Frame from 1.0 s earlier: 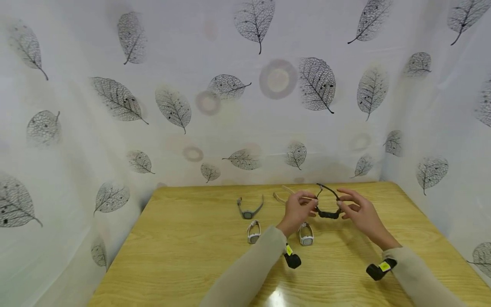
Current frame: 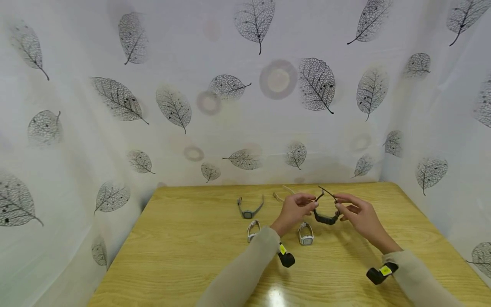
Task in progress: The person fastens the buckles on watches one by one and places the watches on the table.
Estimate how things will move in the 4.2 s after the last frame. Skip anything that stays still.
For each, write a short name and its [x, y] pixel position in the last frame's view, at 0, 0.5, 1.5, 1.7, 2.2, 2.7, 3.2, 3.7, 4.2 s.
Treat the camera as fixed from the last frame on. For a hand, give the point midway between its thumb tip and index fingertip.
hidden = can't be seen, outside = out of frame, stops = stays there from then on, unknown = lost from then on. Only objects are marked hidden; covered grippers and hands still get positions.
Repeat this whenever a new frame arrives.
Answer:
black digital wristwatch: [326, 217] [325, 222] [322, 225] [321, 224] [319, 225] [315, 227] [317, 224] stops
right hand: [336, 201] [334, 204] [332, 209] [332, 210] [330, 213] [327, 216] [329, 213] stops

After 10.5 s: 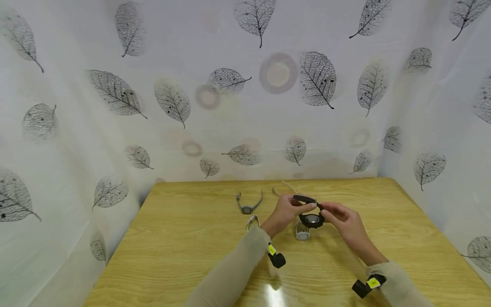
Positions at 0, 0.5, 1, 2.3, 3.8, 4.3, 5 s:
right hand: [322, 208] [322, 210] [323, 207] [313, 197] [327, 194] stops

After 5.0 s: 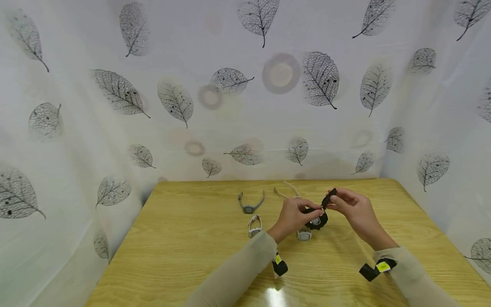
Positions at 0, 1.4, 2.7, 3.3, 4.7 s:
black digital wristwatch: [318, 217] [317, 219] [315, 215] [309, 216] [306, 219]
left hand: [322, 211] [322, 213] [311, 209] [306, 203] [303, 208]
right hand: [330, 196] [328, 197] [327, 196] [321, 197] [316, 210]

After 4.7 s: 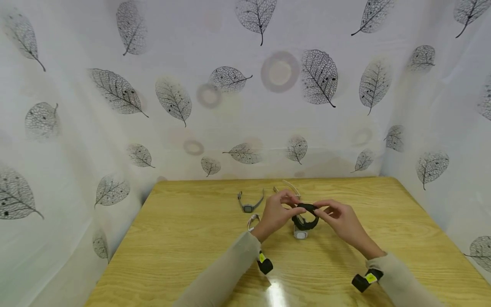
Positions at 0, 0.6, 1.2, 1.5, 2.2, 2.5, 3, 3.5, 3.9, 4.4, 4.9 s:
black digital wristwatch: [305, 217] [308, 219] [308, 218] [310, 218] [312, 218] [313, 218] [311, 214] [312, 208] [315, 204] [321, 195] [323, 196]
left hand: [302, 207] [304, 207] [303, 204] [304, 205] [305, 205] [305, 211] [304, 207] [304, 202] [309, 198] [315, 189] [318, 192]
right hand: [315, 209] [312, 208] [316, 209] [317, 207] [317, 205] [315, 204] [317, 199] [321, 205] [325, 200] [332, 191] [332, 192]

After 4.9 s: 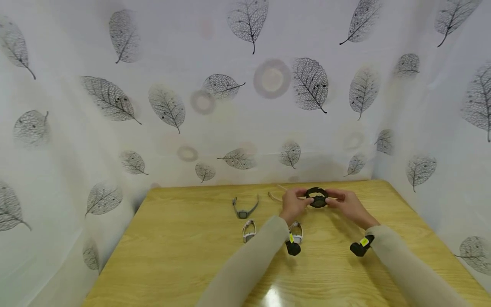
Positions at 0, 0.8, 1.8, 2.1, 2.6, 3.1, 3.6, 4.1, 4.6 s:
left hand: [311, 195] [312, 198] [310, 196] [310, 190] [297, 185] [285, 186] [278, 189] [276, 191] [276, 193]
right hand: [325, 195] [327, 195] [327, 193] [327, 187] [322, 184] [309, 183] [296, 186] [286, 192] [285, 194]

